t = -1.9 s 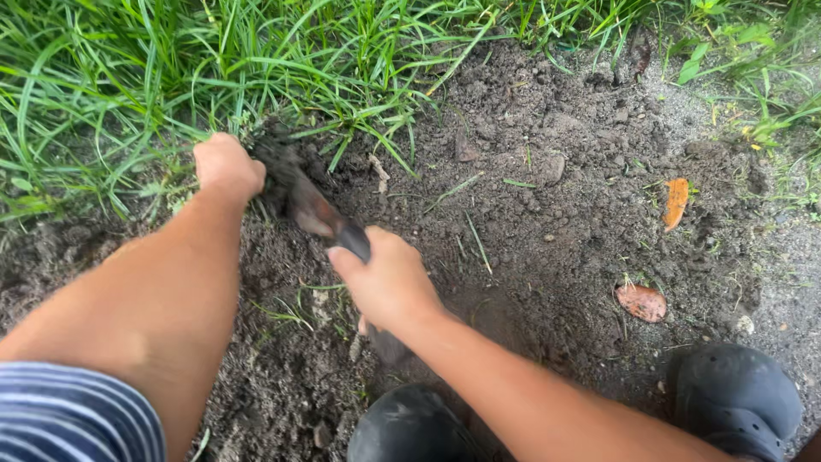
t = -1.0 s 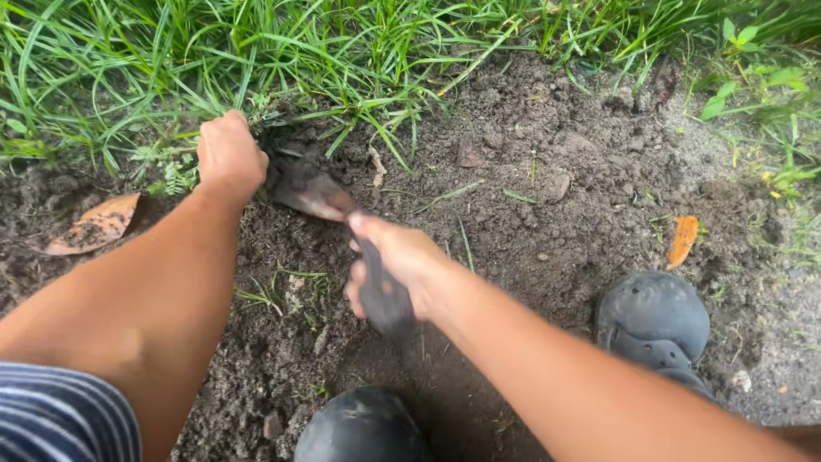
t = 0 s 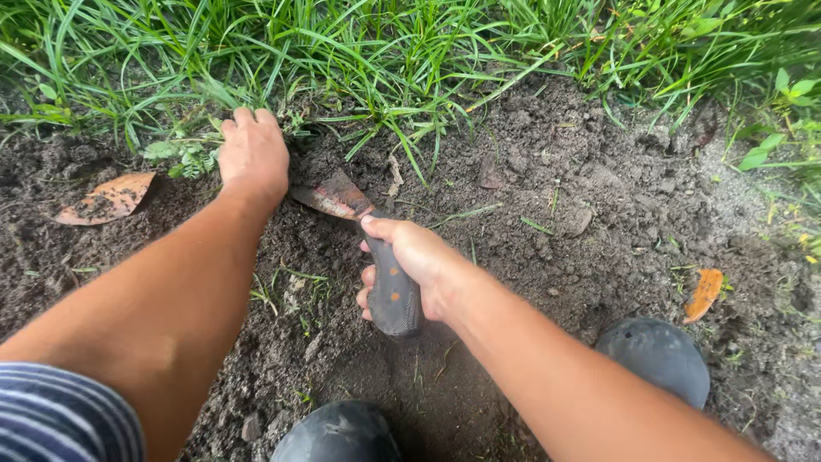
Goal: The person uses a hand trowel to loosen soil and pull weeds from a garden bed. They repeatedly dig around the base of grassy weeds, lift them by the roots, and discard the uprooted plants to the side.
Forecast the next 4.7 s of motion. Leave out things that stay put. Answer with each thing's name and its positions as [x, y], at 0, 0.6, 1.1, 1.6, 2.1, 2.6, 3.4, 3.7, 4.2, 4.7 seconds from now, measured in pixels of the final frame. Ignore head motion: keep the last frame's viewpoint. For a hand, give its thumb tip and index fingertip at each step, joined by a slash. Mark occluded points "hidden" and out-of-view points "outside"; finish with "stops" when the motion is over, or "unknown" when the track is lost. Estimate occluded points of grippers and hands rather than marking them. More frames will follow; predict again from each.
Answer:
rusty hand trowel with dark handle: [372, 231] [367, 191] [371, 213] [360, 172] [360, 210] [382, 214] [530, 194] [541, 210] [528, 205] [458, 171]
grass clump with leafy weeds and roots: [237, 135] [259, 116] [243, 120] [244, 126] [242, 120] [260, 108] [352, 114] [362, 100] [365, 95] [342, 100]
left hand: [268, 146]/[259, 127] [310, 130]/[288, 123] [296, 125]/[266, 118] [289, 134]/[263, 118] [271, 131]/[271, 118] [289, 115]/[273, 98] [376, 130]/[364, 109] [389, 119]/[382, 78] [385, 105]/[383, 90] [369, 107]/[362, 100]
right hand: [370, 221]/[368, 249] [354, 192]/[369, 218] [374, 183]/[364, 223] [344, 171]/[370, 183] [343, 180]/[352, 214] [378, 188]/[376, 227] [522, 178]/[525, 211] [534, 188]/[535, 219] [529, 175]/[522, 219] [447, 164]/[461, 204]

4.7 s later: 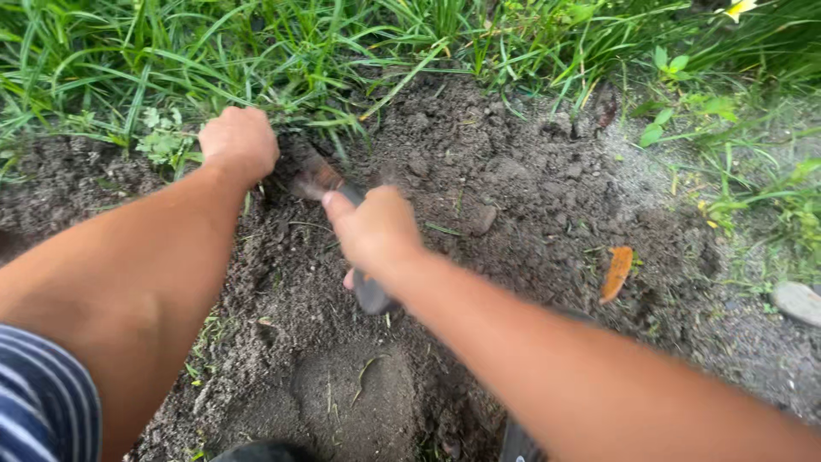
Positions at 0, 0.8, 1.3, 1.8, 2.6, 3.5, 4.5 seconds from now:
rusty hand trowel with dark handle: [344, 195] [323, 199] [359, 225] [274, 133] [369, 180] [396, 194] [378, 187]
grass clump with leafy weeds and roots: [231, 131] [229, 129] [230, 123] [209, 96] [230, 61] [220, 60] [200, 112]
left hand: [262, 135]/[255, 129] [274, 137]/[250, 126] [266, 132]/[245, 123] [246, 111]/[217, 100] [247, 73]/[218, 51] [249, 87]/[213, 56] [210, 122]/[174, 101]
right hand: [329, 189]/[354, 227] [309, 163]/[329, 187] [347, 199]/[353, 231] [275, 157]/[305, 142] [359, 156]/[375, 177] [394, 171]/[395, 195] [378, 164]/[376, 177]

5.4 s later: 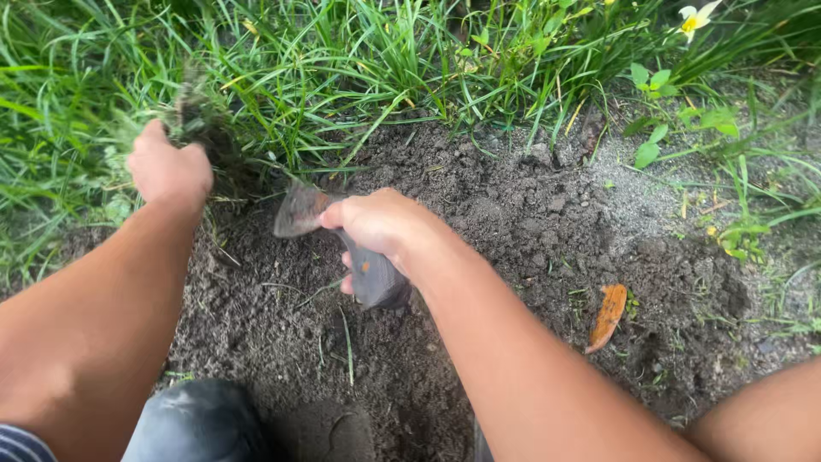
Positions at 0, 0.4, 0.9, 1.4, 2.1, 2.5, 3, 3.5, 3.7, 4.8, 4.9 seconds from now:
rusty hand trowel with dark handle: [346, 236] [369, 187] [394, 182] [411, 193] [312, 225] [358, 205] [352, 207] [359, 202] [377, 199] [349, 212] [351, 214]
grass clump with leafy weeds and roots: [186, 144] [186, 201] [232, 205] hidden hidden hidden hidden hidden hidden hidden hidden
small grass tuft with muddy roots: hidden hidden [304, 131] [304, 131] [254, 143] [240, 140] [232, 128] [140, 164] [168, 129] hidden hidden
long grass clump with soil: hidden hidden hidden hidden hidden hidden hidden hidden [306, 121] [309, 142] [307, 144]
left hand: [188, 147]/[172, 135] [242, 203]/[204, 181] [357, 194]/[305, 151] [303, 172]/[318, 145] [290, 166]/[274, 155] [280, 137]/[275, 132] [267, 129]/[263, 113] [218, 195]/[201, 171] [271, 181]/[261, 152] [333, 163]/[324, 163] [333, 161]/[321, 163]
right hand: [326, 220]/[337, 232] [354, 188]/[376, 203] [383, 168]/[398, 188] [406, 178]/[421, 209] [298, 209]/[311, 229] [345, 195]/[364, 217] [342, 197]/[359, 218] [352, 187]/[361, 202] [369, 186]/[377, 208] [346, 184]/[353, 201] [344, 189]/[356, 214]

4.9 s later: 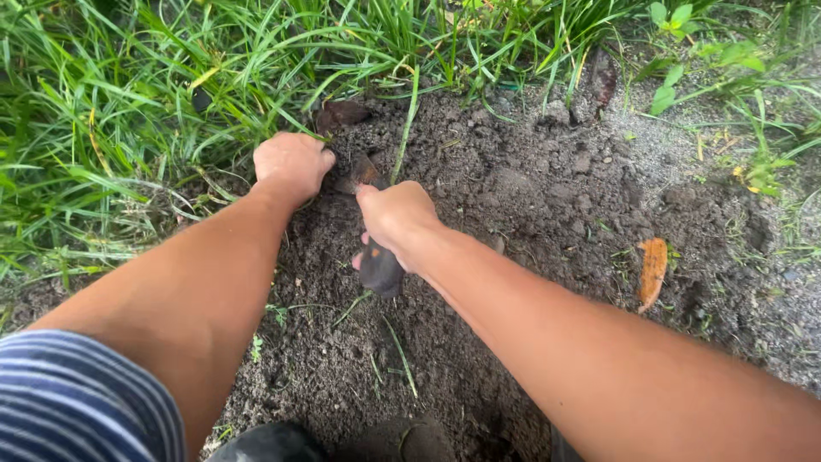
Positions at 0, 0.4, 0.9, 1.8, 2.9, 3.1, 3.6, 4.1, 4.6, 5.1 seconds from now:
rusty hand trowel with dark handle: [369, 212] [389, 192] [420, 190] [376, 190] [330, 216] [323, 212] [375, 218] [301, 206] [352, 209] [319, 200]
long grass clump with soil: [293, 141] [263, 141] [273, 133] [253, 169] [249, 166] [253, 165] [256, 163] [240, 169] [249, 167] [231, 177]
left hand: [326, 155]/[311, 160] [272, 139]/[259, 142] [285, 150]/[279, 137] [295, 169]/[273, 170] [273, 156]/[246, 152] [270, 156]/[243, 154] [272, 148]/[248, 151] [263, 146]/[237, 150] [255, 153]/[231, 156] [249, 152]/[223, 157]
right hand: [360, 186]/[373, 211] [377, 198]/[401, 213] [403, 174]/[417, 202] [358, 196]/[383, 214] [320, 189]/[328, 208] [301, 195]/[318, 224] [364, 207]/[373, 234] [290, 195]/[306, 224] [342, 197]/[352, 217] [304, 198]/[327, 211]

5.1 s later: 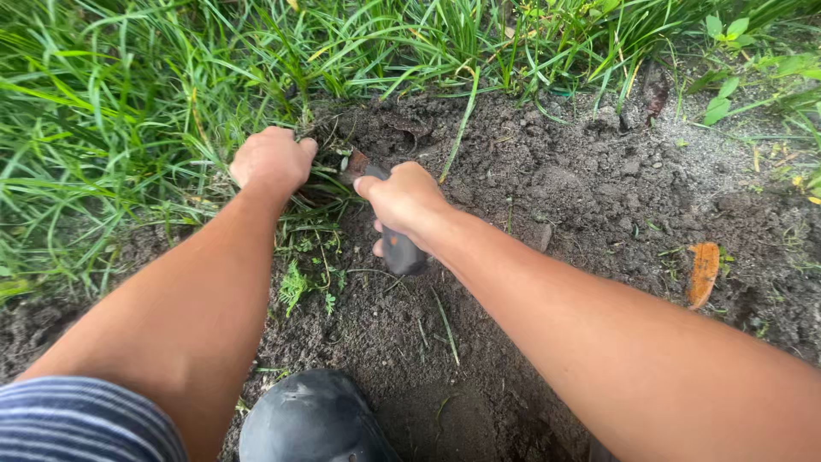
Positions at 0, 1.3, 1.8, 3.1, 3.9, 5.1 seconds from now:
rusty hand trowel with dark handle: [373, 187] [416, 205] [389, 194] [397, 147] [378, 163] [406, 178]
long grass clump with soil: [298, 160] [274, 186] [188, 90] [206, 136] stops
small grass tuft with dark roots: hidden hidden hidden [327, 112] [305, 113] [304, 127]
left hand: [310, 143]/[286, 146] [306, 210]/[244, 159] [195, 103]/[160, 98] [338, 136]/[341, 124] [325, 123]/[313, 118] [325, 125]/[308, 120]
right hand: [361, 184]/[379, 199] [401, 194]/[411, 213] [378, 181]/[389, 206] [397, 122]/[394, 135] [368, 157]/[384, 189] [402, 170]/[408, 194]

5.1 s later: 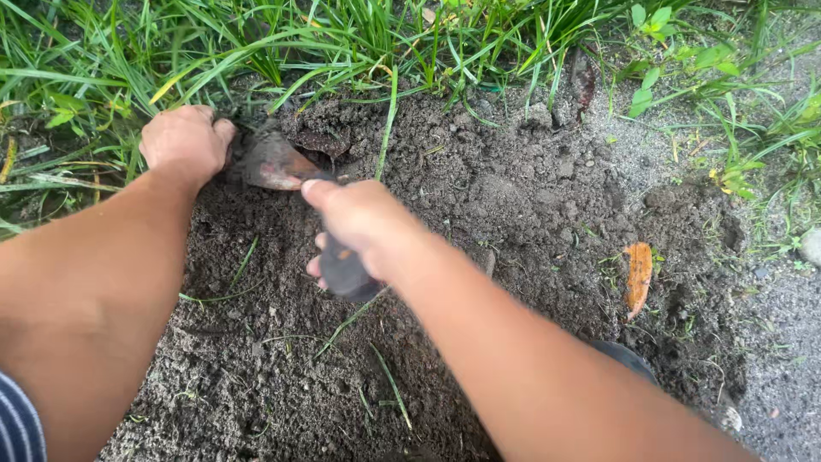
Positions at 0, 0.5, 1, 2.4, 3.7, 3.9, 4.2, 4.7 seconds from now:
rusty hand trowel with dark handle: [319, 196] [268, 171] [314, 172] [363, 203] [345, 199] [338, 200] [310, 197] [311, 193]
small grass tuft with dark roots: [205, 128] [206, 113] [222, 112] hidden hidden hidden hidden hidden
left hand: [231, 126]/[210, 120] [221, 110]/[202, 104] [229, 120]/[210, 109] [298, 148]/[288, 136] [216, 144]/[216, 142] [187, 129]/[172, 105] [201, 134]/[200, 131] [202, 116]/[190, 117]
right hand: [312, 189]/[324, 214] [243, 160]/[282, 173] [297, 182]/[315, 191] [357, 182]/[359, 194] [335, 197]/[346, 216] [339, 196]/[345, 218] [302, 185]/[316, 216] [308, 218]/[333, 218]

